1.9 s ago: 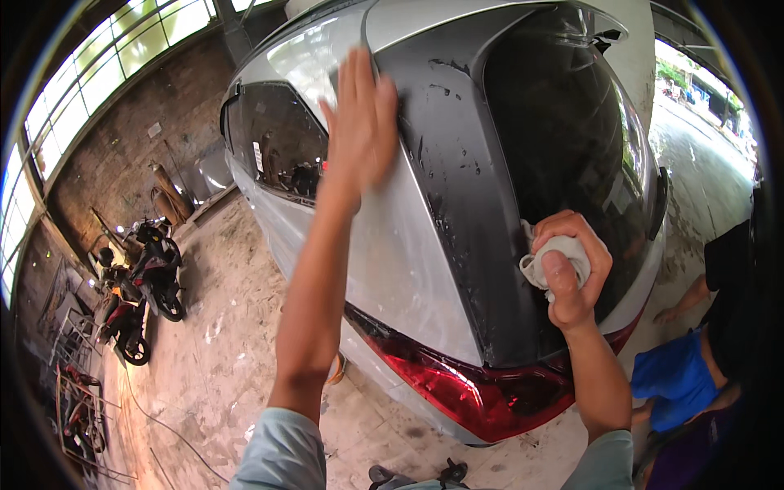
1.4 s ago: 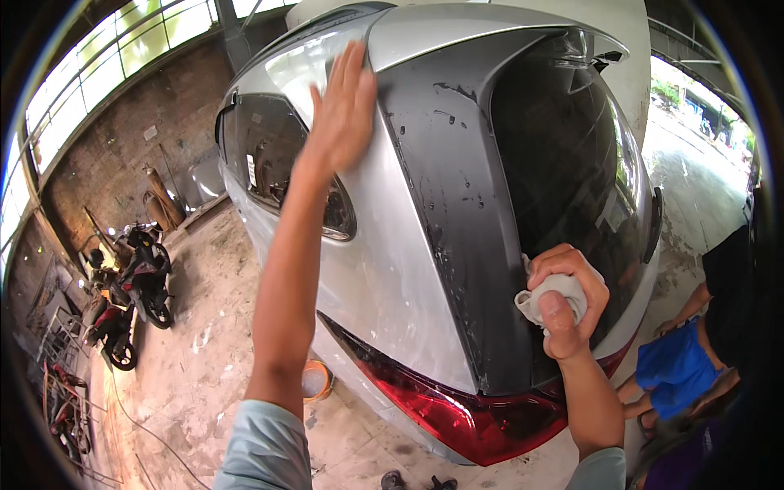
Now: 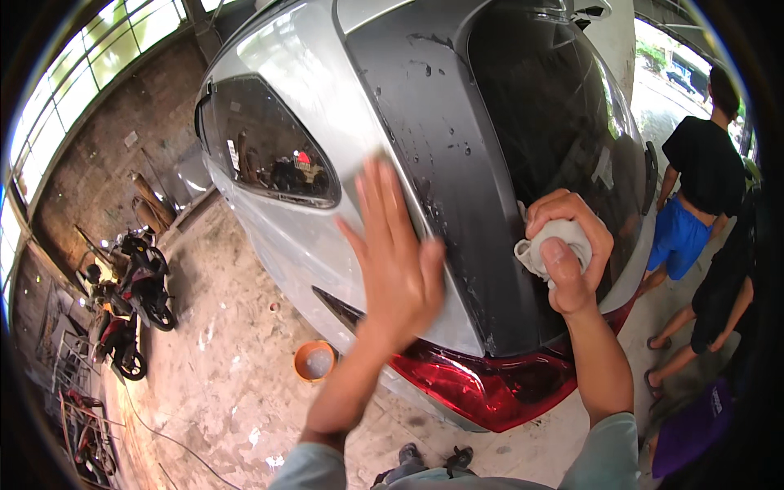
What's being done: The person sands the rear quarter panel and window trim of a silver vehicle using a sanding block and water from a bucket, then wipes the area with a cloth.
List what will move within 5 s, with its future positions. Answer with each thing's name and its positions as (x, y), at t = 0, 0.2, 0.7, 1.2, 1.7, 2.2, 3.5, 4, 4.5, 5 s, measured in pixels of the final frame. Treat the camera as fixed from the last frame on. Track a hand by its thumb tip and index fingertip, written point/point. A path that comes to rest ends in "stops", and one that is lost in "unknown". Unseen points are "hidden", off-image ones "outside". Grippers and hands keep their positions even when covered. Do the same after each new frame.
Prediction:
dark grey sandpaper pad: (382, 187) (349, 133) (406, 248) (341, 131) (394, 215) (366, 156) (316, 32) (311, 37) (306, 43) (348, 155)
crumpled white cloth: (555, 247) (546, 244) (552, 246) (545, 245) (549, 248) (554, 251) (557, 257) (563, 265) (565, 258) (552, 245)
left hand: (426, 212)/(377, 150) (415, 186)/(367, 131) (459, 276)/(403, 219) (417, 193)/(356, 138) (437, 232)/(384, 176) (405, 174)/(355, 120) (340, 39)/(331, 9) (305, 16)/outside (335, 40)/(314, 18) (407, 203)/(356, 151)
right hand: (546, 248)/(539, 227) (540, 242)/(534, 226) (539, 239)/(536, 228) (534, 240)/(529, 233) (536, 242)/(533, 232) (541, 250)/(535, 232) (553, 265)/(541, 240) (554, 277)/(542, 249) (568, 257)/(549, 233) (540, 236)/(535, 224)

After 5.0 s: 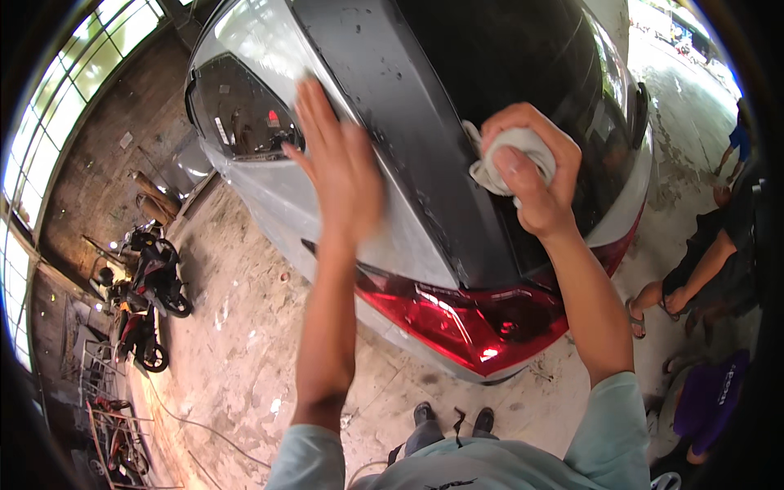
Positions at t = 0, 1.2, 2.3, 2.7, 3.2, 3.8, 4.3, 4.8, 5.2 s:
dark grey sandpaper pad: (311, 103) (361, 146) hidden hidden hidden (272, 10) (260, 11) (219, 35) (218, 37)
crumpled white cloth: (512, 160) (511, 160) (485, 148) (481, 137) (505, 162) (516, 174) (517, 181) (513, 183) (528, 187)
left hand: (368, 138)/(320, 100) (404, 166)/(355, 120) (269, 4)/outside (273, 4)/outside (283, 25)/outside (300, 4)/outside (272, 4)/outside (230, 15)/(227, 15) unknown
right hand: (495, 150)/(493, 143) (488, 147)/(489, 148) (451, 148)/(460, 138) (448, 139)/(459, 127) (474, 173)/(474, 151) (511, 173)/(505, 158) (514, 177)/(506, 163) (516, 177)/(508, 165) (533, 185)/(526, 172)

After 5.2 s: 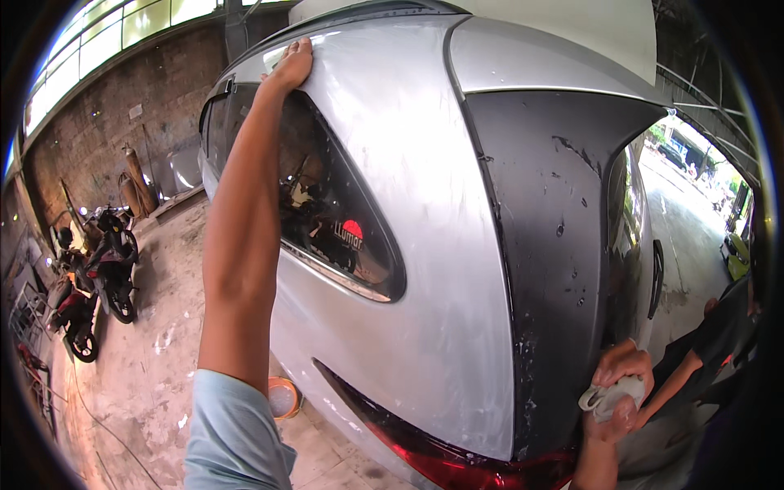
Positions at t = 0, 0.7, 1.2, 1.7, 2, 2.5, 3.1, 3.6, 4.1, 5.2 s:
dark grey sandpaper pad: (304, 69) (295, 71) (366, 101) (361, 109) (399, 183) (437, 371) (435, 373) (470, 391) (458, 227) (277, 467)
crumpled white cloth: (612, 396) (628, 400) (612, 388) (605, 384) (607, 387) (614, 388) (608, 387) (611, 385) (608, 383) (594, 423)
right hand: (626, 404)/(607, 374) (634, 407)/(622, 379) (626, 393)/(610, 366) (618, 388)/(600, 359) (618, 392)/(601, 360) (619, 396)/(604, 362) (619, 395)/(603, 363) (615, 391)/(602, 359) (606, 386)/(598, 358) (631, 421)/(611, 407)

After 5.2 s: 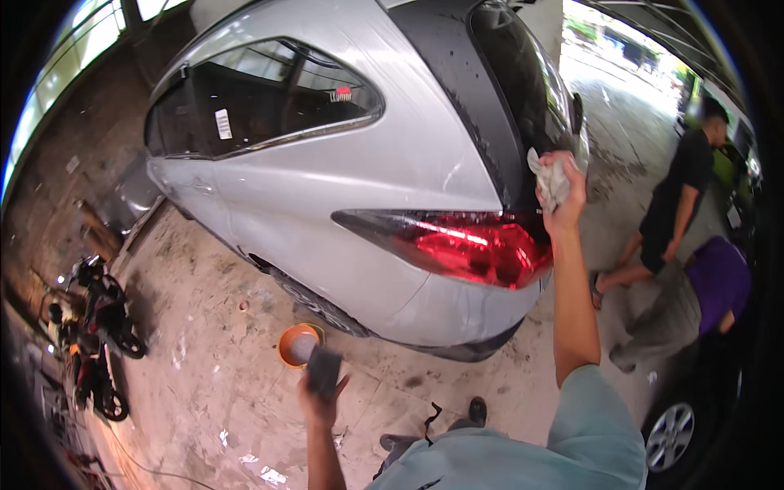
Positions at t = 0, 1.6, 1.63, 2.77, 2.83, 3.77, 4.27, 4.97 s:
dark grey sandpaper pad: (323, 371) (306, 357) (311, 358) hidden hidden hidden (209, 365) hidden
crumpled white cloth: (550, 179) hidden hidden (210, 71) (219, 39) hidden hidden hidden
left hand: (308, 378)/(320, 359) (314, 358)/(312, 351) (318, 358)/(316, 352) (242, 318)/(244, 323) (238, 316)/(240, 320) (228, 355)/(231, 355) (208, 361)/(212, 362) (226, 414)/(229, 418)
right hand: (575, 166)/(556, 165) (319, 353)/(322, 351) (322, 353)/(326, 351) (196, 107)/(216, 90) (205, 54)/(225, 33) outside unknown

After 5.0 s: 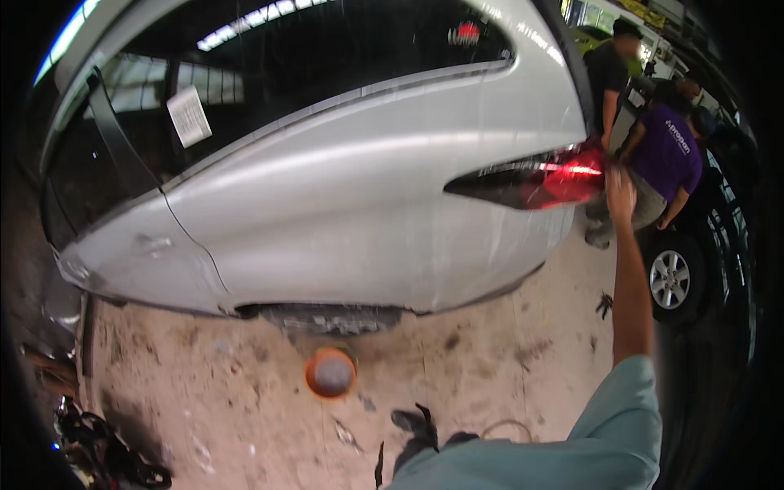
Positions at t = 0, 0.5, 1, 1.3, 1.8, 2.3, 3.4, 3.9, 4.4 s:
dark grey sandpaper pad: hidden hidden (153, 225) (167, 219) (165, 219) (173, 211) (173, 180) outside outside
crumpled white cloth: hidden (624, 276) (595, 139) (600, 160) hidden hidden (594, 153) (593, 130) (592, 130)
left hand: (323, 489)/outside (225, 446)/(229, 443) (158, 222)/(153, 216) (183, 206)/(176, 209) (183, 210)/(163, 225) (182, 197)/(154, 213) (189, 167)/(153, 180) outside outside
right hand: (608, 177)/(613, 170) (639, 264)/(632, 262) (603, 124)/(600, 122) (611, 152)/(603, 146) (607, 158)/(602, 147) (601, 155)/(599, 145) (602, 141)/(596, 142) (596, 118)/(594, 120) (591, 117)/(589, 119)

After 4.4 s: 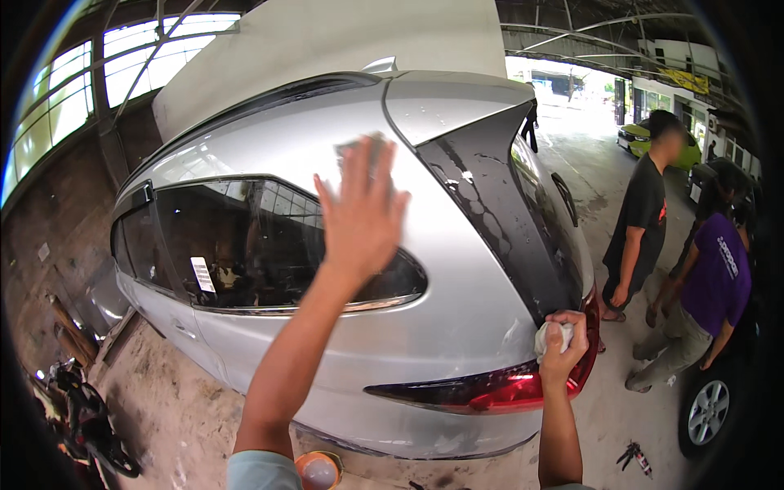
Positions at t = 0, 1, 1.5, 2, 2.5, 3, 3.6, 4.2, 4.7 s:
dark grey sandpaper pad: (361, 159) (386, 168) (329, 118) (319, 154) (403, 208) (436, 244) (373, 156) (324, 81) (351, 146)
crumpled white cloth: (554, 338) (568, 354) (565, 356) stops
left hand: (400, 187)/(382, 142) (425, 183)/(392, 139) (373, 131)/(343, 102) (340, 153)/(307, 131) (463, 220)/(416, 182) (479, 251)/(445, 211) (427, 133)/(395, 101) (342, 54)/(322, 45) (390, 155)/(355, 123)
right hand: (554, 324)/(558, 321) (563, 347)/(559, 341) (561, 350)/(557, 343) (562, 346)/(558, 341) (560, 343)/(558, 338) stops

